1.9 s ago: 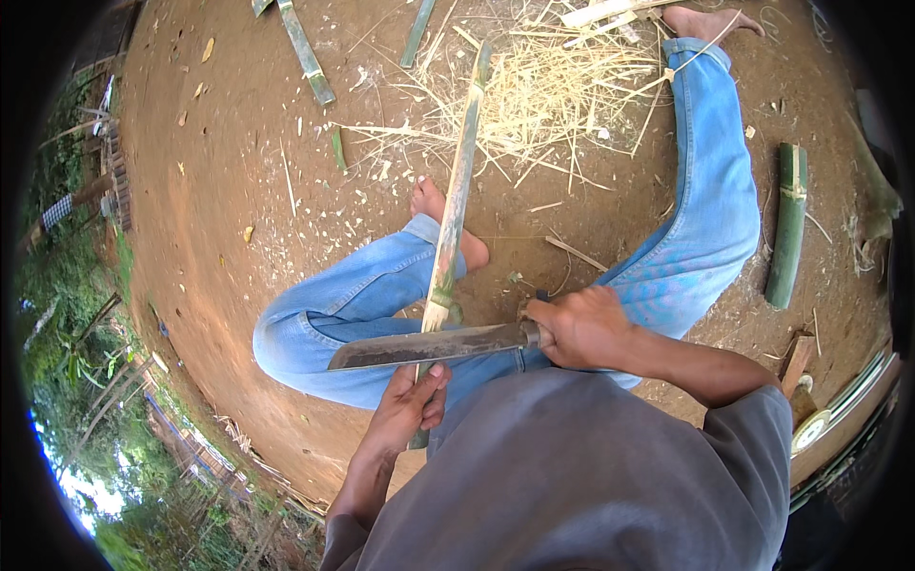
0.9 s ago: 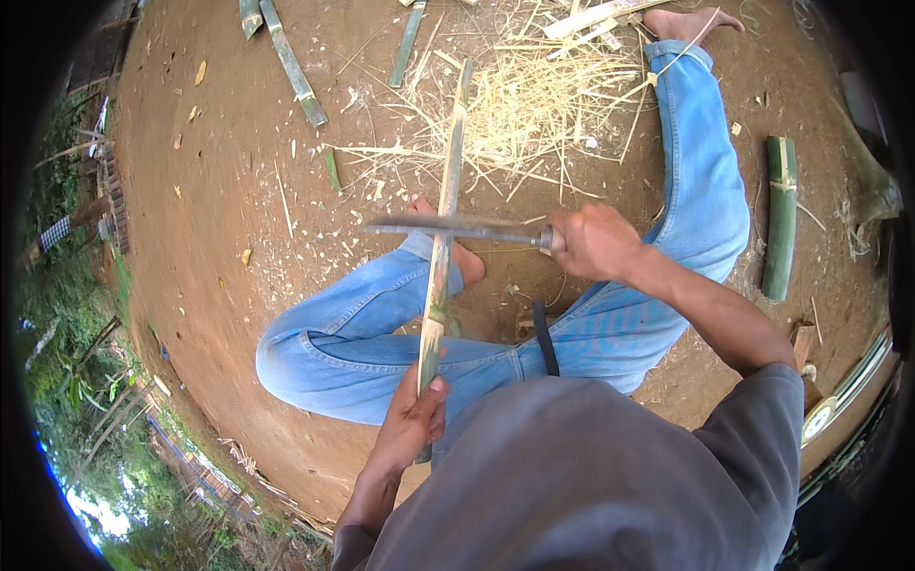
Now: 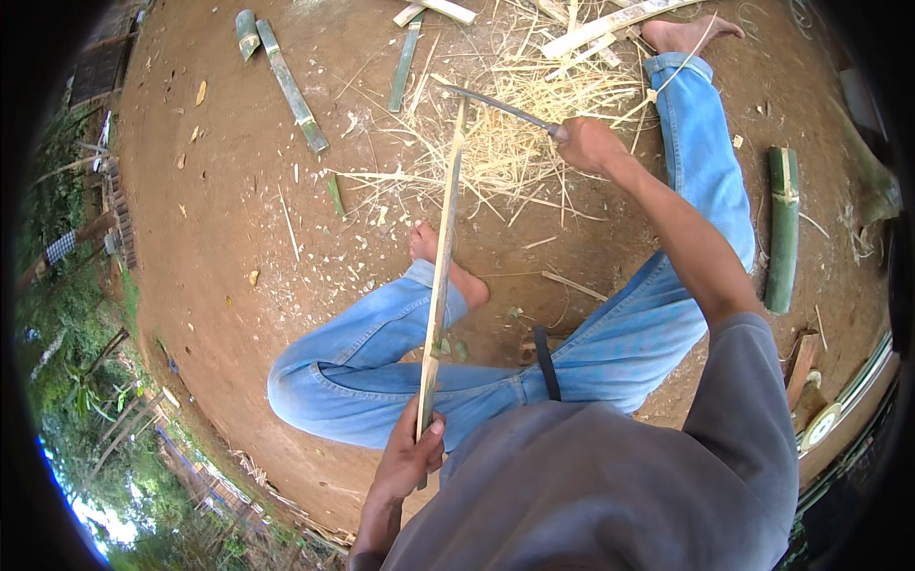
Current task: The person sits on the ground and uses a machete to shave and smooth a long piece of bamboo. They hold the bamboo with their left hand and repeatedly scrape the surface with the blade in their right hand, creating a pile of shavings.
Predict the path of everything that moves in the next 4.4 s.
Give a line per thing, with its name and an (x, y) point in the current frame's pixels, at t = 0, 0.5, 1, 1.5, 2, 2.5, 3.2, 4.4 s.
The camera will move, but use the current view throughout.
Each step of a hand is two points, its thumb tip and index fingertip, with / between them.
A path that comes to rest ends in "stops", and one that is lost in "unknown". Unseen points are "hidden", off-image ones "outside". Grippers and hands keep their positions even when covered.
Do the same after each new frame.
machete with red handle: (515, 111) (458, 348) (454, 356) (478, 196) (442, 346) (473, 212) (508, 114) (470, 242)
left hand: (439, 421)/(437, 392) (432, 434)/(431, 417) (433, 431)/(431, 412) (433, 432)/(430, 414) (432, 435)/(421, 411) (432, 434)/(417, 409) (407, 437)/(425, 419) (401, 414)/(428, 426)
right hand: (561, 146)/(566, 149) (548, 334)/(546, 326) (551, 320)/(550, 314) (557, 223)/(556, 219) (538, 314)/(535, 306) (552, 250)/(551, 242) (558, 158)/(565, 168) (547, 268)/(547, 263)

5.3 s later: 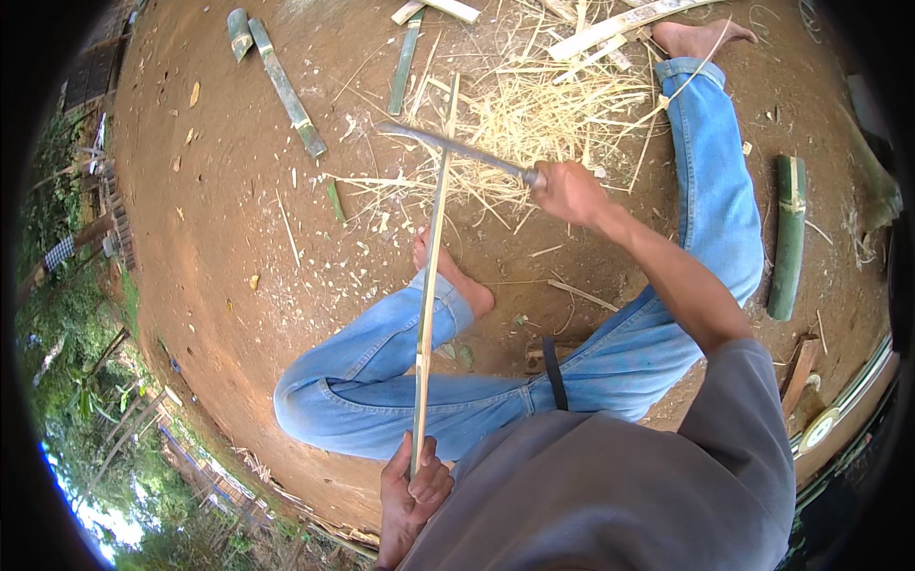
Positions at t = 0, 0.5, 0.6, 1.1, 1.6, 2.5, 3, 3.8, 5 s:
machete with red handle: (472, 153) (451, 304) (459, 279) (519, 115) (582, 133) (363, 214) (440, 235) (449, 189) (507, 133)
thin green-backed bamboo strip: (432, 268) (431, 277) (433, 268) (416, 314) (362, 293) (296, 231) (423, 219) (426, 211) (418, 205)
left hand: (400, 435)/(420, 457) (409, 434)/(419, 460) (411, 433)/(420, 459) (425, 425)/(440, 454) (372, 432)/(405, 428) (318, 386)/(341, 417) (396, 405)/(408, 417) (391, 407)/(412, 402) (391, 424)/(387, 405)
right hand: (542, 191)/(543, 196) (543, 294)/(542, 284) (547, 273)/(546, 265) (560, 152)/(563, 149) (604, 193)/(612, 197) (440, 266)/(454, 248) (510, 259)/(515, 246) (519, 190)/(527, 187) (548, 183)/(553, 189)

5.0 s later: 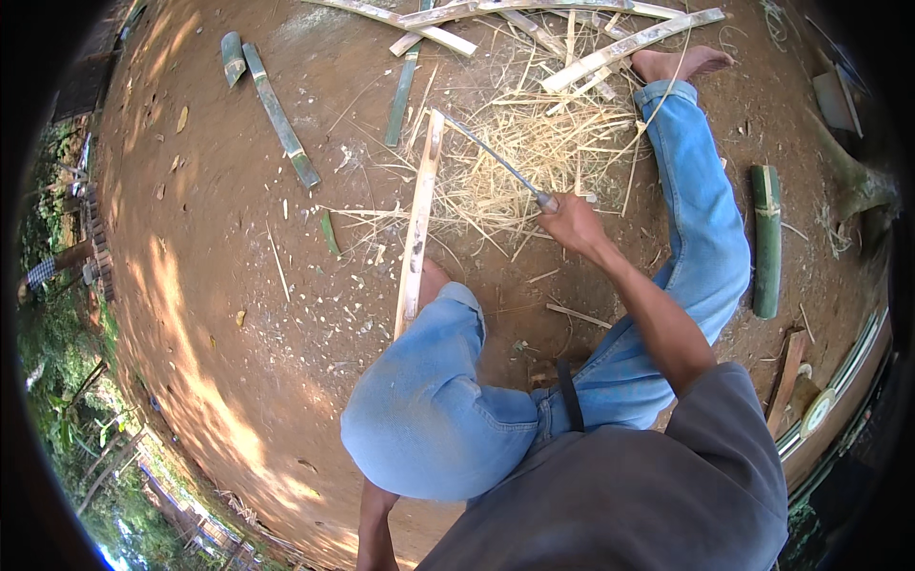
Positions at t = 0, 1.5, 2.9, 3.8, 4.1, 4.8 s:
machete with red handle: (503, 163) hidden hidden (860, 281) (864, 272) (825, 161)
thin green-backed bamboo strip: (417, 236) (312, 316) (255, 264) stops
left hand: (400, 458)/(393, 439) (374, 387)/(377, 385) (460, 365)/(463, 358) (463, 212)/(455, 178) (440, 153)/(428, 144) (556, 79)/(548, 72)
right hand: (544, 210)/(548, 215) (559, 269)/(571, 280) (577, 261)/(582, 271) (862, 336)/(850, 320) (867, 314)/(860, 290) (852, 224)/(829, 195)

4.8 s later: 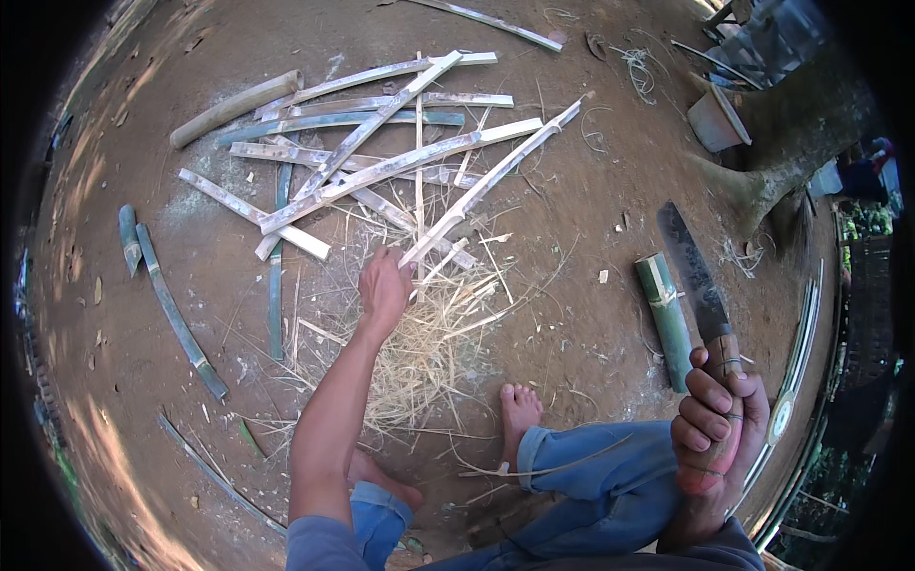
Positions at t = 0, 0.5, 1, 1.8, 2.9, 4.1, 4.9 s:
machete with red handle: (705, 307) (739, 345) (692, 357) (720, 354) (424, 484) outside (382, 454)
wide split bamboo slat: (489, 180) (297, 221) (186, 457) (155, 494) (264, 564) hidden outside
left hand: (408, 264)/(399, 258) (108, 257)/(116, 263) unknown
right hand: (742, 368)/(709, 350) (735, 371)/(720, 364) (675, 390)/(668, 385) (670, 420)/(663, 400) (466, 544)/(469, 512) outside (427, 500)/(430, 482)

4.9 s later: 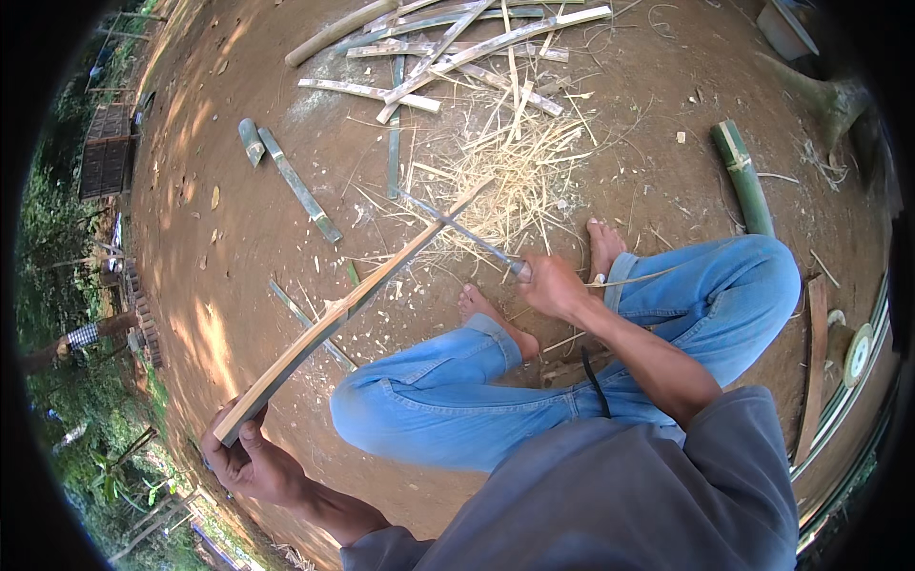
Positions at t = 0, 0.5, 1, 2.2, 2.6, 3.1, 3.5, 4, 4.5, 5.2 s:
machete with red handle: (472, 237) (486, 201) (501, 190) (404, 268) (479, 208) (475, 218) (482, 224) (410, 258) (477, 208) (485, 222)
wide split bamboo slat: (350, 303) (351, 266) (332, 258) (343, 284) (349, 261) (334, 264) (337, 264) (363, 270) (358, 254) (341, 248)
left hand: (239, 422)/(228, 409) (199, 387)/(199, 377) (180, 354)/(185, 346) (215, 395)/(203, 379) (199, 373)/(189, 357) (187, 356)/(178, 337) (147, 361)/(178, 353) (160, 380)/(203, 398) (147, 349)/(186, 376) (136, 309)/(162, 335)
right hand: (505, 290)/(511, 278) (516, 240)/(517, 240) (530, 219)/(536, 226) (488, 284)/(492, 277) (503, 259)/(505, 251) (524, 250)/(527, 245) (493, 265)/(498, 266) (484, 285)/(486, 276) (507, 252)/(513, 250) (528, 247)/(534, 246)

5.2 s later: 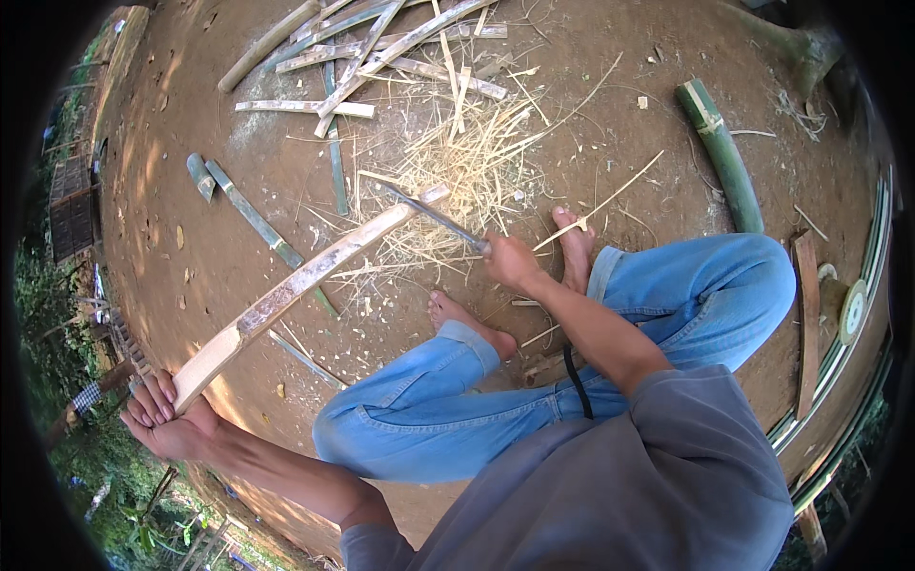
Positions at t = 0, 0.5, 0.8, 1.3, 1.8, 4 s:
machete with red handle: (443, 221) (433, 227) (357, 283) (399, 245) (432, 222) (444, 200)
wide split bamboo slat: (289, 291) (265, 307) (271, 314) (277, 312) (273, 305) (251, 281)
left hand: (118, 401)/(146, 420) (126, 426)/(130, 386) (136, 441)/(147, 400) (139, 440)/(155, 410) (131, 427)/(147, 403) (58, 295)/(83, 279)
right hand: (492, 241)/(499, 238) (463, 269)/(472, 269) (428, 311)/(431, 299) (450, 280)/(456, 271) (465, 252)/(475, 254) (488, 241)/(497, 246)

